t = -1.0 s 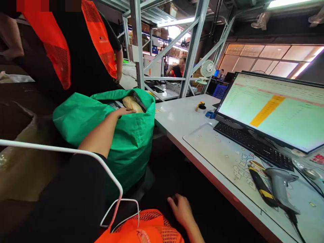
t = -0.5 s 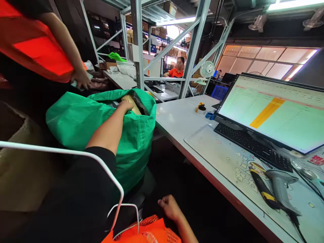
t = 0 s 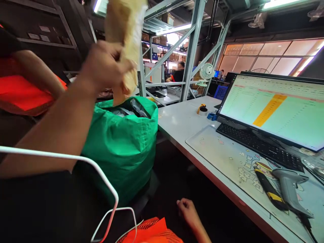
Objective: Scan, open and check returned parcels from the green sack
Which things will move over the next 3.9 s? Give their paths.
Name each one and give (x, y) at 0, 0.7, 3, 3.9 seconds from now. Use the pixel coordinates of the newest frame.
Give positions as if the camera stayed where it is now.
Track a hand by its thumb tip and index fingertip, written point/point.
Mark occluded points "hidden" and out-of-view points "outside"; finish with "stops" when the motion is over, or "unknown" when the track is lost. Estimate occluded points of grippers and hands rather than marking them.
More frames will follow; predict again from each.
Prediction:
yellow padded mailer envelope: (125, 44) (207, 141) (216, 155) (214, 156)
gray handheld barcode scanner: (290, 188) (290, 188) (302, 145) (296, 181)
left hand: (131, 60)/(130, 65) (196, 170)/(200, 162) (199, 128)/(196, 130) (198, 126)/(195, 131)
right hand: (175, 198)/(180, 209) (257, 223)/(257, 237) (296, 155)/(311, 167) (289, 187)/(308, 191)

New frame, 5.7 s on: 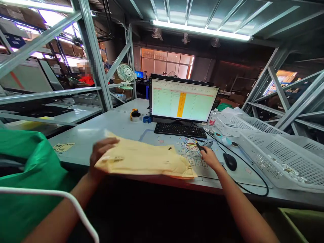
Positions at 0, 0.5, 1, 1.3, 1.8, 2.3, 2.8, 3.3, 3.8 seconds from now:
yellow padded mailer envelope: (144, 159) (158, 163) (161, 163) (158, 161) (148, 159) (150, 160) (148, 161) (150, 154) (150, 166)
black and yellow utility knife: (201, 148) (173, 149) (170, 155) (168, 160) (202, 148) (198, 163) stops
left hand: (117, 156)/(116, 151) (143, 151)/(144, 146) (151, 156)/(151, 153) (151, 147)/(150, 152) (140, 149)/(138, 154) (154, 146)/(152, 147) (153, 140)/(151, 142) (148, 124)/(145, 129) (153, 124)/(150, 124)
right hand: (202, 150)/(199, 147) (173, 151)/(171, 148) (169, 156)/(167, 152) (169, 158)/(168, 153) (196, 150)/(198, 147) (172, 150)/(171, 145) (151, 154)/(152, 151) (152, 180)/(155, 183) (165, 193)/(164, 194)

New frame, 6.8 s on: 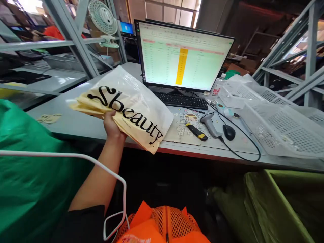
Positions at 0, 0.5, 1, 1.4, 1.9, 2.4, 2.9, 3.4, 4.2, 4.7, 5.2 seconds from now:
gray handheld barcode scanner: (210, 124) (209, 122) (209, 114) (206, 109) (231, 99) (198, 118) (191, 124) (187, 133) (206, 121) (199, 117) (185, 113)
white and yellow Sbeauty pouch: (129, 108) (146, 128) (149, 128) (147, 127) (125, 79) (148, 128) (147, 128) (146, 129) (119, 120) (113, 121) (113, 121)
white and yellow Sbeauty pouch: (119, 124) (130, 127) (141, 129) (150, 131) stops
left hand: (115, 110)/(114, 103) (163, 139)/(170, 123) (175, 153)/(177, 135) (163, 139)/(164, 129) (99, 88)/(105, 85) (143, 144)/(141, 159) (174, 144)/(177, 131) (175, 152)/(181, 140) (133, 115)/(138, 109) (156, 135)/(153, 121) (155, 136)/(151, 122)

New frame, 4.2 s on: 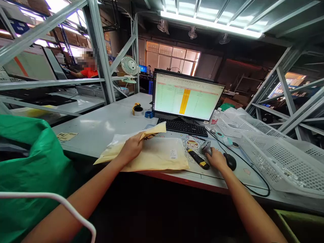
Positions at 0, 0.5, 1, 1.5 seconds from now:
gray handheld barcode scanner: (207, 148) (203, 145) (190, 143) (208, 143)
left hand: (143, 139)/(147, 133) (160, 159)/(159, 145) (159, 160)/(156, 146) (145, 147)/(146, 144)
right hand: (207, 153)/(210, 151) (203, 151)/(204, 152) (192, 149)/(192, 149) (205, 143)/(211, 141)

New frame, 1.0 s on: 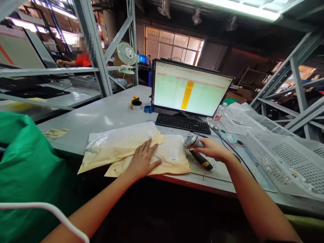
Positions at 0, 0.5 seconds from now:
gray handheld barcode scanner: (193, 142) (212, 141)
left hand: (158, 159)/(156, 144) (143, 146)/(145, 142)
right hand: (195, 149)/(194, 148) (209, 141)/(215, 139)

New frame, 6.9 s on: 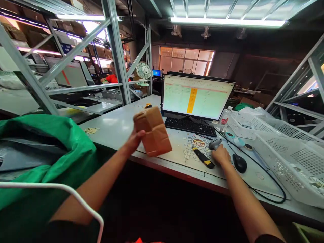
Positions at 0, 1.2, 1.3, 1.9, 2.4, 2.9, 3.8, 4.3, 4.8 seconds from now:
gray handheld barcode scanner: (216, 145) (208, 142) stops
black and yellow utility knife: (203, 157) (203, 157) (203, 157) (203, 157) (203, 157) (203, 157) (202, 145) (203, 152) (209, 159)
small brown cardboard box: (152, 132) (163, 142) (161, 139) (173, 137) (173, 137) (172, 138) (172, 139) (172, 139) (170, 143)
left hand: (144, 130)/(147, 120) (153, 133)/(166, 137) (155, 132)/(165, 128) (177, 126)/(177, 127) (175, 122)/(171, 126) (175, 123)/(172, 127) (174, 124)/(173, 128) (170, 123)/(168, 125) (185, 130)/(183, 125)
right hand: (214, 150)/(220, 148) (210, 153)/(209, 151) (211, 150)/(212, 147) (214, 139)/(220, 141) (204, 133)/(204, 132) (198, 134)/(199, 134) (193, 132)/(193, 138) (195, 139)/(196, 146) (199, 143)/(198, 149)

